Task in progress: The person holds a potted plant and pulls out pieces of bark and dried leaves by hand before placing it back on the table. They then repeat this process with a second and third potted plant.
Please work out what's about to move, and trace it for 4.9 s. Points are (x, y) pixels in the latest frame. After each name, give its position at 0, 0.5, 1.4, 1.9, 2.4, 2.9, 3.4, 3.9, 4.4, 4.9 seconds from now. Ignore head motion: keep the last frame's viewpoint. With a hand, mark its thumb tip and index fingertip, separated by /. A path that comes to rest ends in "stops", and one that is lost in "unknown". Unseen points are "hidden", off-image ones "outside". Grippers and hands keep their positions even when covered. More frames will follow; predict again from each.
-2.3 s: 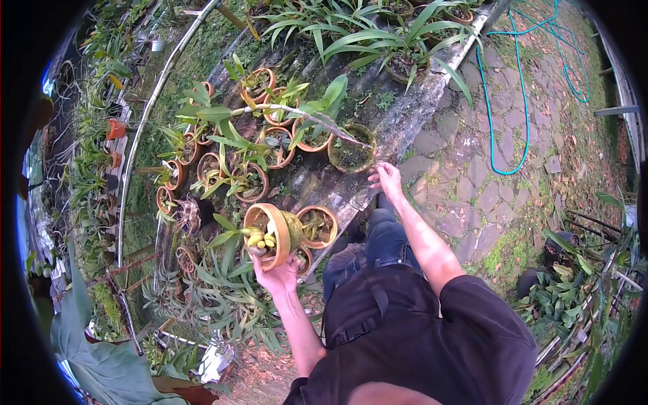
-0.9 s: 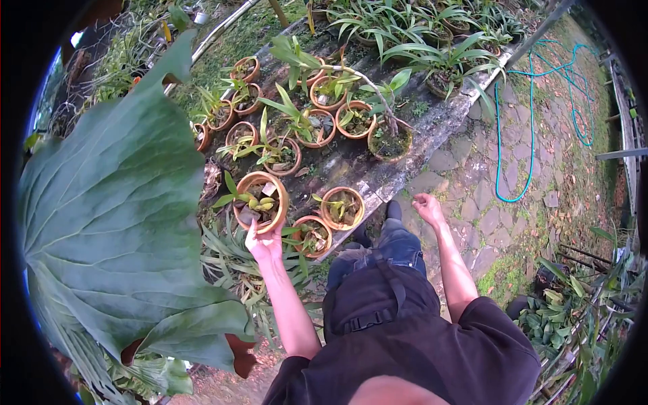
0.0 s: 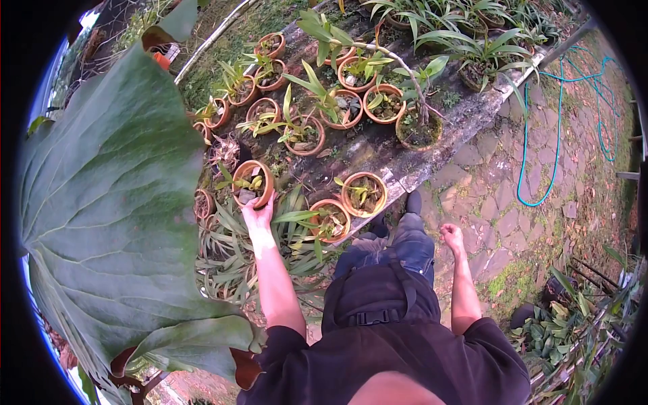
terracotta pot with small bulbous orchid: (252, 184) (293, 168) (325, 165) stops
terracotta pot with long-leaved orchid and small fern: (304, 135) (304, 135) (304, 135) (304, 135) (304, 135) (302, 134) (285, 148) (398, 210) (479, 255) (516, 302)
left hand: (256, 198)/(259, 189) (289, 187)/(290, 170) (314, 181)/(319, 170) (312, 182)/(314, 168) (295, 165)/(290, 160) (297, 150)/(296, 147) (276, 171)/(276, 165) (374, 224)/(376, 209) (460, 267)/(458, 229) (501, 316)/(506, 269)
right hand: (441, 227)/(441, 226) (442, 238)/(440, 237) (435, 183)/(434, 180) (432, 195)/(431, 193) (404, 177)/(402, 174) (434, 203)/(433, 200) (424, 196)/(422, 191) (428, 222)/(430, 197) (499, 263)/(499, 235) (541, 325)/(553, 320)

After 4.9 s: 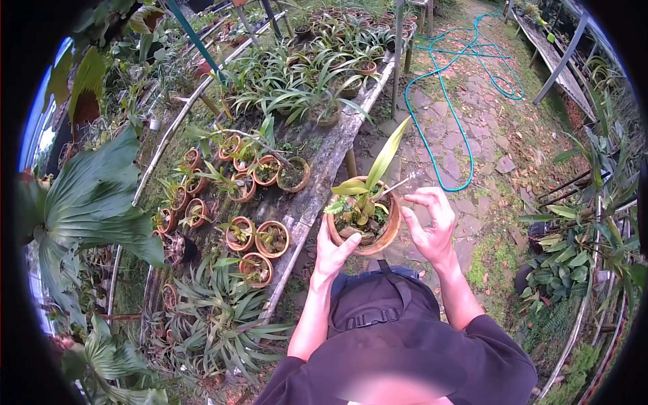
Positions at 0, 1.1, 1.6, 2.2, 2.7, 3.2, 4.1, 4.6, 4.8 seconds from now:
terracotta pot with long-leaved orchid and small fern: (362, 216) (356, 247) (356, 247) (353, 248) (349, 244) (345, 244) (345, 244) (348, 247) (347, 249)
left hand: (360, 236)/(341, 202) (331, 248)/(326, 221) (339, 249)/(333, 221) (332, 250)/(323, 225) (322, 246)/(320, 224) (319, 246)/(318, 225) (317, 244)/(319, 228) (321, 247)/(320, 227) (319, 251)/(319, 230)
right hand: (403, 211)/(411, 197) (394, 240)/(383, 223) (390, 237)/(386, 227) (380, 236)/(373, 219) (377, 235)/(377, 227) (376, 237)/(375, 230) (408, 216)/(406, 208) (372, 243)/(368, 227) (371, 250)/(369, 228)

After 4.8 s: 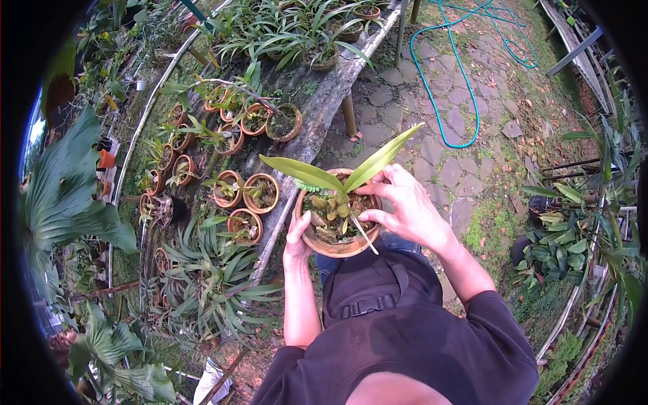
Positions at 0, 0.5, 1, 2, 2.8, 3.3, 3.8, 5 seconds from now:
terracotta pot with long-leaved orchid and small fern: (339, 213) (335, 215) (331, 212) (339, 204) (332, 196) (340, 198) (340, 190) (328, 195)
left hand: (306, 214)/(308, 188) (301, 217)/(305, 192) (299, 213)/(301, 189) (316, 210)/(309, 186) (310, 204)/(303, 184) (318, 204)/(310, 181) (324, 201)/(309, 177) (309, 209)/(294, 185)
right hand: (366, 219)/(365, 192) (375, 209)/(369, 200) (368, 223)/(369, 203) (360, 203)/(356, 191) (368, 207)/(366, 191) (365, 194)/(363, 187) (371, 200)/(372, 187) (418, 160)/(422, 150)

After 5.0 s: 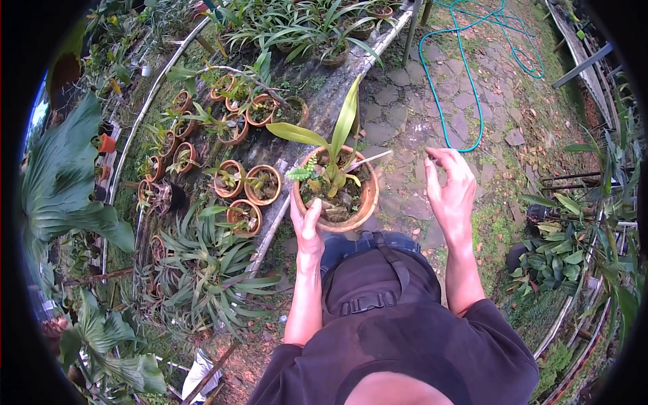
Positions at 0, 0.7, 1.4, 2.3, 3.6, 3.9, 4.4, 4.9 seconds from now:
terracotta pot with long-leaved orchid and small fern: (335, 189) (343, 193) (343, 192) (340, 188) (352, 193) (352, 192) (345, 189) (341, 187)
left hand: (316, 202)/(301, 177) (329, 207)/(314, 181) (331, 207)/(310, 181) (321, 204)/(299, 178) (321, 195)/(326, 176) (325, 198)/(324, 177) (319, 196)/(316, 175) (310, 195)/(313, 173)
right hand: (428, 160)/(433, 149) (370, 208)/(372, 201) (372, 200)/(375, 190) (383, 199)/(395, 165) (369, 215)/(369, 201) (368, 209)/(369, 202) (385, 193)/(387, 189) (395, 195)/(398, 178)

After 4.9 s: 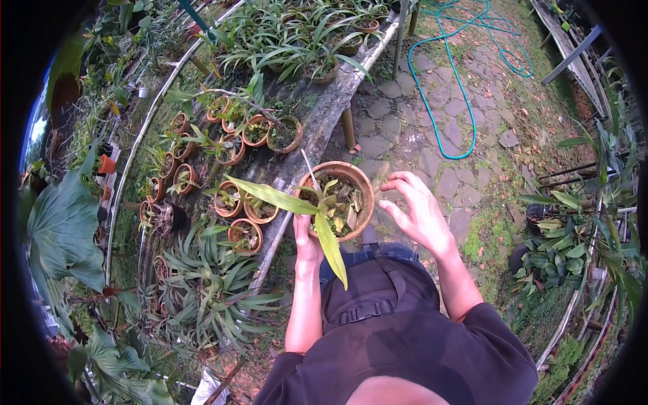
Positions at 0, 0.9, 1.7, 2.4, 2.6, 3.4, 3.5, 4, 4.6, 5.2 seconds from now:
terracotta pot with long-leaved orchid and small fern: (335, 201) (340, 211) (341, 225) (333, 227) (333, 227) (333, 226) (333, 226) (334, 226) (337, 218) (337, 216)
left hand: (305, 211)/(307, 190) (310, 223)/(316, 205) (321, 233)/(319, 202) (301, 235)/(307, 215) (305, 234)/(304, 209) (299, 233)/(308, 217) (298, 233)/(308, 217) (304, 234)/(304, 208) (302, 228)/(308, 212) (304, 222)/(311, 205)
right hand: (386, 206)/(388, 190) (375, 202)/(371, 193) (376, 219)/(377, 214) (374, 224)/(377, 217) (389, 230)/(393, 220) (370, 239)/(371, 226) (372, 233)/(368, 220) (370, 233)/(369, 225) (370, 223)/(371, 219) (372, 219)/(372, 204)

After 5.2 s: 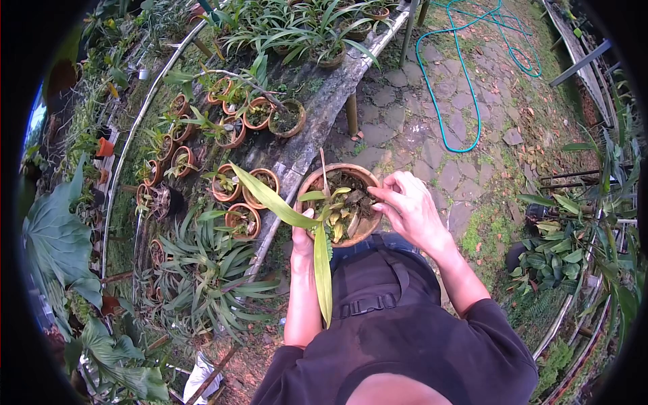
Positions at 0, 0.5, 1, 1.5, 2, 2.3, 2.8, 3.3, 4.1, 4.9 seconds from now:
terracotta pot with long-leaved orchid and small fern: (340, 205) (338, 206) (341, 206) (338, 211) (336, 218) (336, 220) (329, 222) (335, 223) (330, 222) (335, 216)
left hand: (305, 210)/(313, 193) (303, 211)/(312, 193) (306, 211)/(318, 190) (308, 215)/(316, 188) (305, 224)/(311, 201) (305, 223)/(311, 201) (285, 224)/(300, 210) (303, 223)/(312, 205) (284, 221)/(298, 208) (312, 216)/(318, 193)
right hand: (378, 211)/(378, 194) (382, 211)/(386, 207) (375, 215)/(379, 195) (365, 220)/(361, 211) (356, 228)/(358, 226) (354, 229)/(357, 223) (406, 211)/(409, 201) (356, 234)/(356, 231) (395, 220)/(399, 213) (360, 223)/(358, 221)

